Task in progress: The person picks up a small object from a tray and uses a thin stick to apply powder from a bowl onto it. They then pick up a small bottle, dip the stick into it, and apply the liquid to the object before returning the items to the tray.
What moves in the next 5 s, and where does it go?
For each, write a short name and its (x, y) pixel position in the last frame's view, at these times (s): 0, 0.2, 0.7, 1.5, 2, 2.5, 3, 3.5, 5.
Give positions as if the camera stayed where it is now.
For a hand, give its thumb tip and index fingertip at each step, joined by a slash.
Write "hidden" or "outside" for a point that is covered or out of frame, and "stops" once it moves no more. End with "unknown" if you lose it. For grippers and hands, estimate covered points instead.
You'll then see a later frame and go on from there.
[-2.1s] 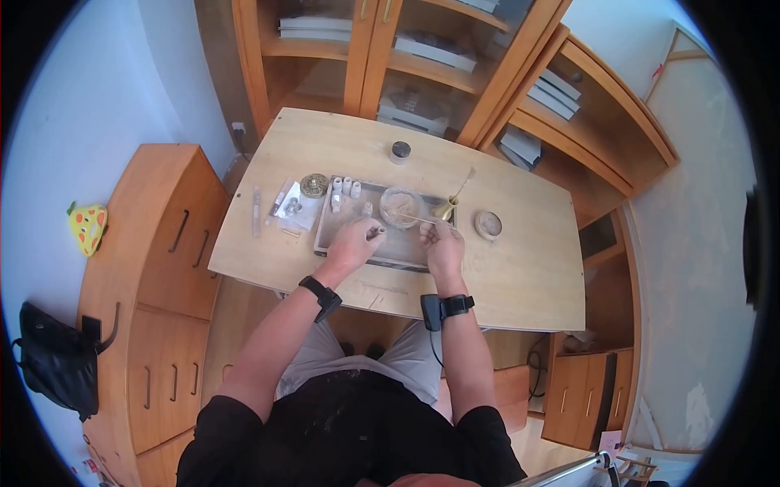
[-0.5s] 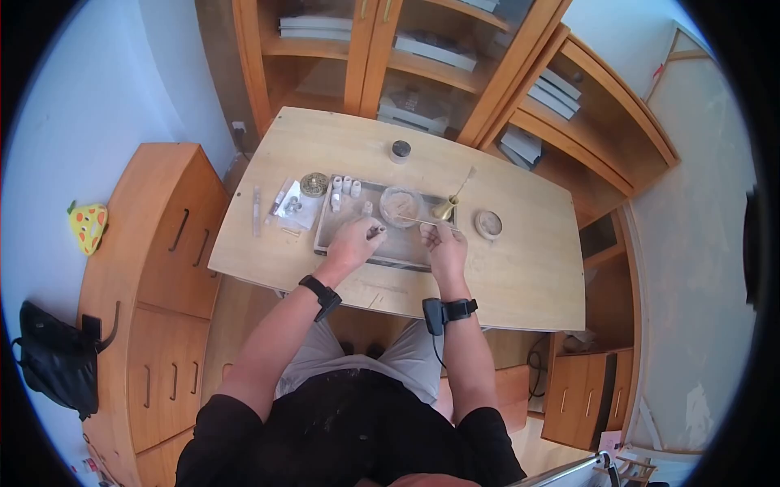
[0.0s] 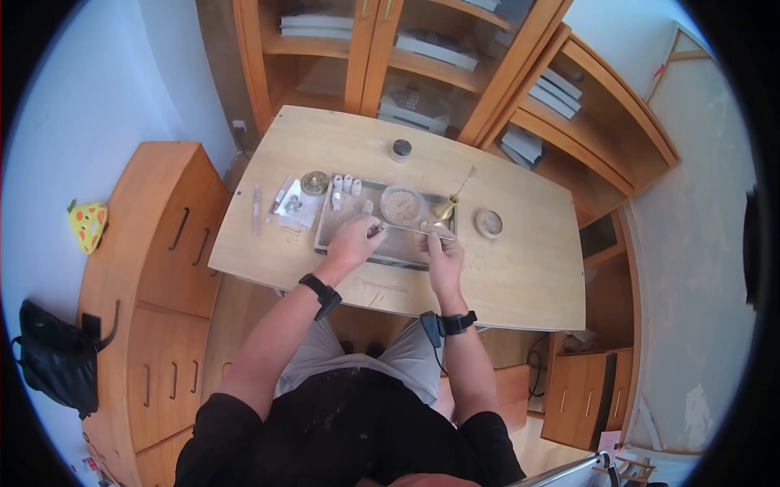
thin brass spoon: (417, 230) (420, 231) (429, 230) (427, 229) (431, 231) (433, 232) (433, 230) (432, 228) (423, 229)
small white cylindrical mold: (373, 230) (373, 231) (363, 228) (358, 210) stops
small white cylindrical mold: (336, 201) (336, 201) (336, 201) (337, 198) (337, 196) (339, 205) (342, 221) (361, 233) (380, 229)
left hand: (385, 234)/(377, 229) (385, 234)/(377, 229) (378, 232)/(372, 228) (341, 212)/(337, 202) (333, 208)/(342, 199) (335, 215)/(342, 208) (341, 224)/(343, 226) (370, 238)/(366, 229) (390, 234)/(385, 229)
right hand: (431, 233)/(423, 231) (434, 234)/(426, 230) (447, 232)/(440, 229) stops

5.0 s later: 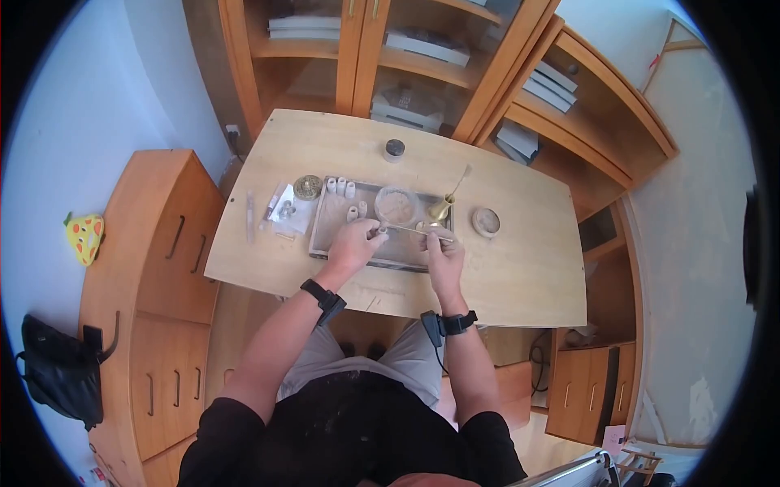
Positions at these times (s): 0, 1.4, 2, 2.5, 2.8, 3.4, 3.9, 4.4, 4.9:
thin brass spoon: (418, 231) (418, 233) (419, 215) (421, 223) (418, 231) (419, 213) (422, 225) (416, 236) (416, 219)
right hand: (430, 234)/(423, 232) (436, 233)/(428, 231) (428, 218)/(425, 218) (440, 224)/(430, 223) (437, 231)/(428, 230) (427, 216)/(425, 216) (440, 226)/(430, 225) (428, 239)/(421, 236) (425, 220)/(419, 220)

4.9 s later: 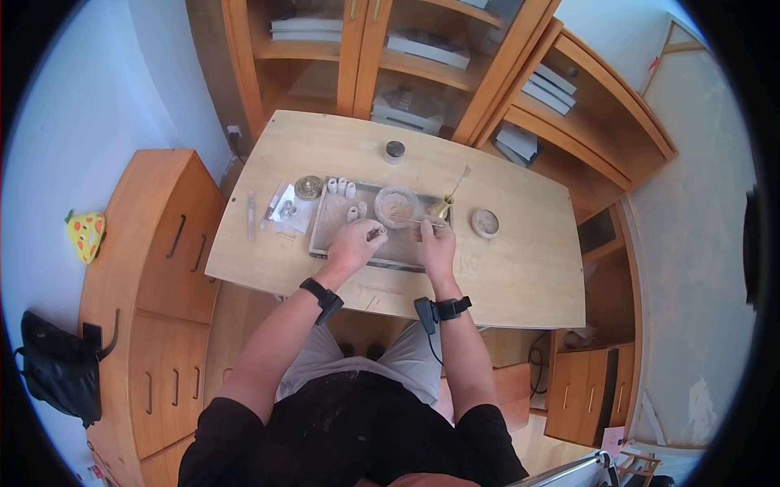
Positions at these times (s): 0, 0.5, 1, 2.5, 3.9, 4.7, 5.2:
thin brass spoon: (416, 219) (423, 224) (412, 237) (417, 234) (419, 235) (416, 219) (426, 227)
right hand: (425, 220)/(419, 221) (442, 228)/(432, 226) (422, 240)/(417, 237) (432, 236)/(424, 234) (434, 237)/(426, 235) (427, 218)/(421, 218) (443, 229)/(434, 228)

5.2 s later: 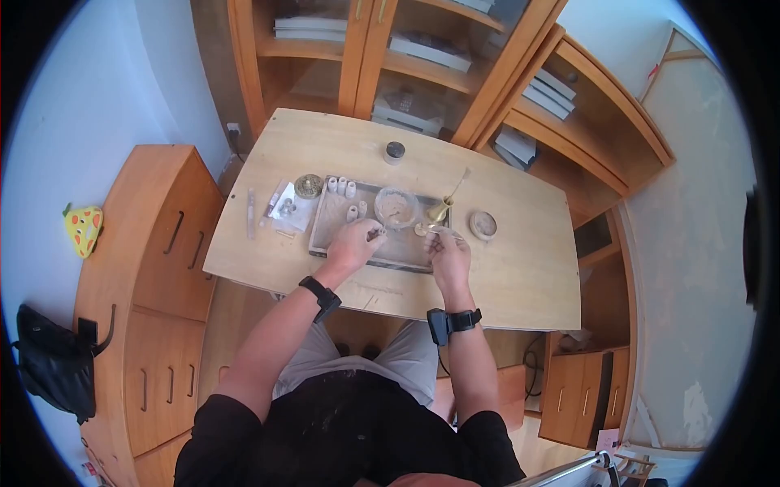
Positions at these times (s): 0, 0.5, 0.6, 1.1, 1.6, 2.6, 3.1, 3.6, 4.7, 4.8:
thin brass spoon: (425, 228) (408, 239) (405, 241) (418, 219) (420, 224) (428, 229) (429, 230) (429, 230) (419, 222) (421, 223)
small white cylindrical mold: (373, 234) (372, 234) (372, 234) (373, 234) (373, 233) (336, 221) (342, 213) stops
small white cylindrical mold: (333, 184) (333, 184) (333, 184) (333, 184) (333, 184) (333, 184) (333, 184) (329, 184) (370, 231) (370, 230)
left hand: (384, 238)/(378, 232) (383, 238)/(378, 232) (383, 237)/(379, 232) (384, 238)/(380, 233) (384, 238)/(379, 231) (347, 224)/(343, 217) (343, 204)/(339, 197) (332, 188)/(328, 179) (380, 232)/(375, 229) (379, 231)/(374, 228)
right hand: (442, 230)/(434, 228) (415, 242)/(413, 239) (410, 245)/(410, 240) (427, 216)/(423, 216) (434, 226)/(427, 226) (443, 235)/(435, 232) (443, 235)/(435, 233) (441, 235)/(435, 232) (429, 223)/(421, 222) (433, 225)/(425, 223)

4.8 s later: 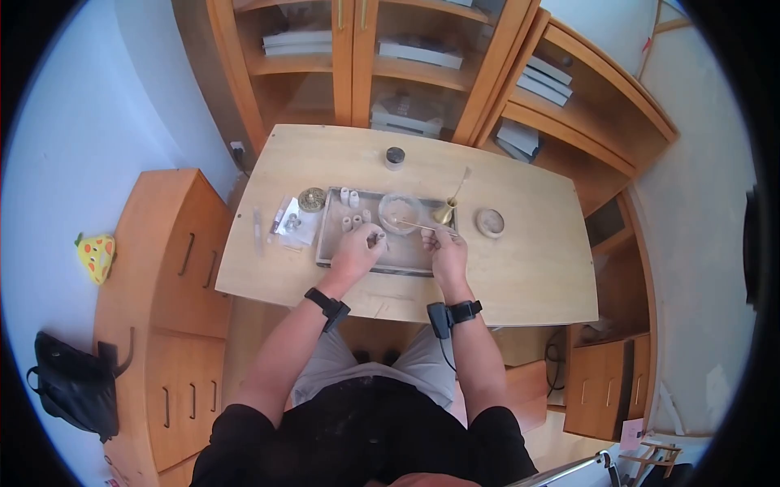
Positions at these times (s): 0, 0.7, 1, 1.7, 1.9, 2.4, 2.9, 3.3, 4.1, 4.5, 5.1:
thin brass spoon: (425, 226) (414, 242) (417, 240) (423, 226) (426, 229) (411, 245) (419, 221) (423, 227) (427, 227) (423, 228) (419, 238)
right hand: (438, 228)/(429, 226) (422, 248)/(419, 243) (422, 243)/(422, 237) (438, 227)/(430, 228) (439, 230)/(430, 231) (421, 248)/(418, 245) (428, 217)/(424, 216) (436, 228)/(429, 226) (433, 229)/(434, 224) (432, 227)/(425, 227) (434, 240)/(427, 237)

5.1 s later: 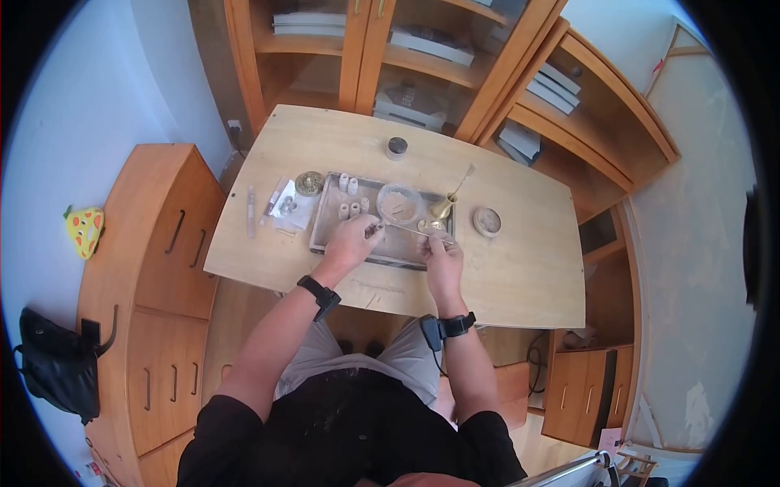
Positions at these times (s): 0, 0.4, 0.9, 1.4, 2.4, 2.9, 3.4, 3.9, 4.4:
right hand: (432, 235)/(425, 231) (418, 241)/(417, 236) (427, 218)/(421, 216) (438, 229)/(430, 226) (431, 222)/(423, 221) (437, 230)/(428, 227) (426, 232)/(425, 226) (430, 223)/(422, 220) (432, 235)/(424, 233)

